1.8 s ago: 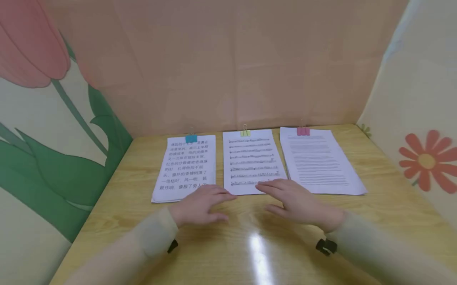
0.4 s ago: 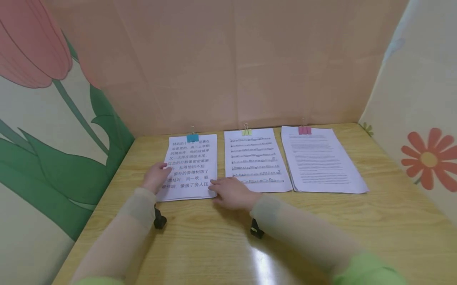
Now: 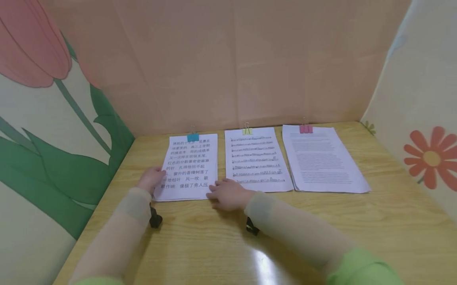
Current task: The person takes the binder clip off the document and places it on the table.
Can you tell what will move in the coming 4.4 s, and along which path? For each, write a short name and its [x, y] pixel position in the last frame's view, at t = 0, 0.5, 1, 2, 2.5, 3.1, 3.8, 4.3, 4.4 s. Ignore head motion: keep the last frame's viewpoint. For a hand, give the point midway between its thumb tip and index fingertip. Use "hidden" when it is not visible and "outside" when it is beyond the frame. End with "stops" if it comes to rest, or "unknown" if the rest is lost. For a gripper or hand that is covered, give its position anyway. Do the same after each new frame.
document with large Chinese text: [189, 166] [186, 177] [188, 189] [190, 199] [188, 194] [198, 195] [229, 195] [244, 195] [246, 194]
blue binder clip: [193, 138] [188, 145] [185, 154] [183, 158] [180, 151] [191, 148] [223, 146] [239, 143] [241, 144]
right hand: [217, 202] [218, 211] [226, 222] [232, 230] [232, 230] [240, 221] [257, 188] [264, 152] [264, 148]

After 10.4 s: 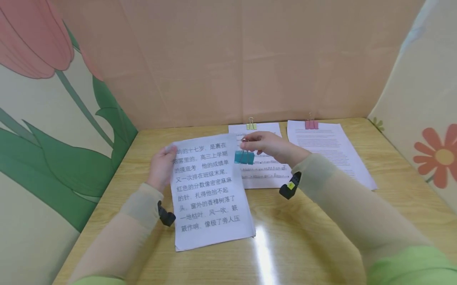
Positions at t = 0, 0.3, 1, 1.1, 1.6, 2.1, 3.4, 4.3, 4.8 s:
document with large Chinese text: hidden [203, 189] [181, 186] [178, 186] [172, 185] [171, 186] [169, 187] [167, 186] [167, 177]
blue binder clip: hidden [240, 163] [226, 173] [224, 174] [219, 177] [219, 180] [216, 177] stops

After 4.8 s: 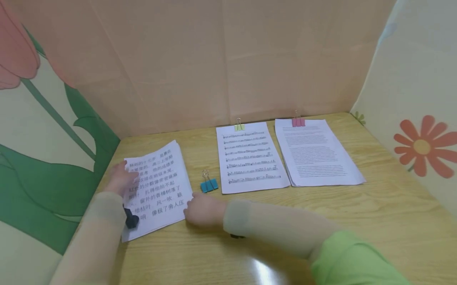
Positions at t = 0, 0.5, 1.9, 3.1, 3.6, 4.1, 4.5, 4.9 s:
document with large Chinese text: [155, 188] [155, 179] [154, 171] [148, 171] stops
blue binder clip: [209, 185] [209, 185] [209, 185] [209, 185] [207, 186] [201, 188] stops
sheet music document: [250, 155] [250, 155] [250, 155] [250, 156] [245, 166] [243, 178] [243, 187] [243, 190]
yellow binder clip: [240, 127] [240, 127] [240, 127] [240, 127] [235, 135] [231, 144] [231, 150] [232, 152]
left hand: [139, 167] [179, 195] [172, 198] [164, 198] [164, 198] [164, 198] [164, 197] [194, 164]
right hand: [201, 218] [196, 211] [202, 199] [273, 157] [269, 170] [268, 182] [270, 192] [269, 195]

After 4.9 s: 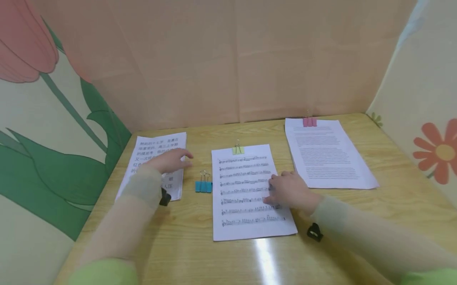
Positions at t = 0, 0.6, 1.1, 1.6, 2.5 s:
left hand: [201, 161] [225, 148] [229, 149] [230, 142] unknown
right hand: [275, 195] [275, 194] [275, 194] [274, 169] unknown

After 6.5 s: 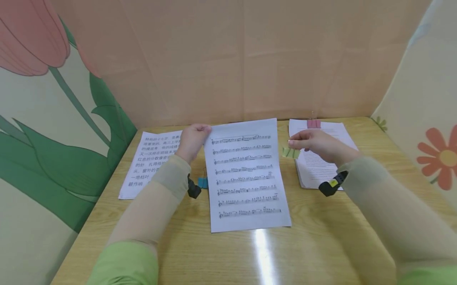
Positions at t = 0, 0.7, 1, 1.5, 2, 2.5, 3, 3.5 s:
yellow binder clip: [291, 153] [291, 176] [291, 179] stops
left hand: [220, 128] [223, 126] [227, 127] [230, 129] [230, 130] [230, 131] [231, 133] [227, 135]
right hand: [296, 144] [295, 166] [294, 170] [295, 172] [294, 172] [292, 164] [270, 215] [270, 218]

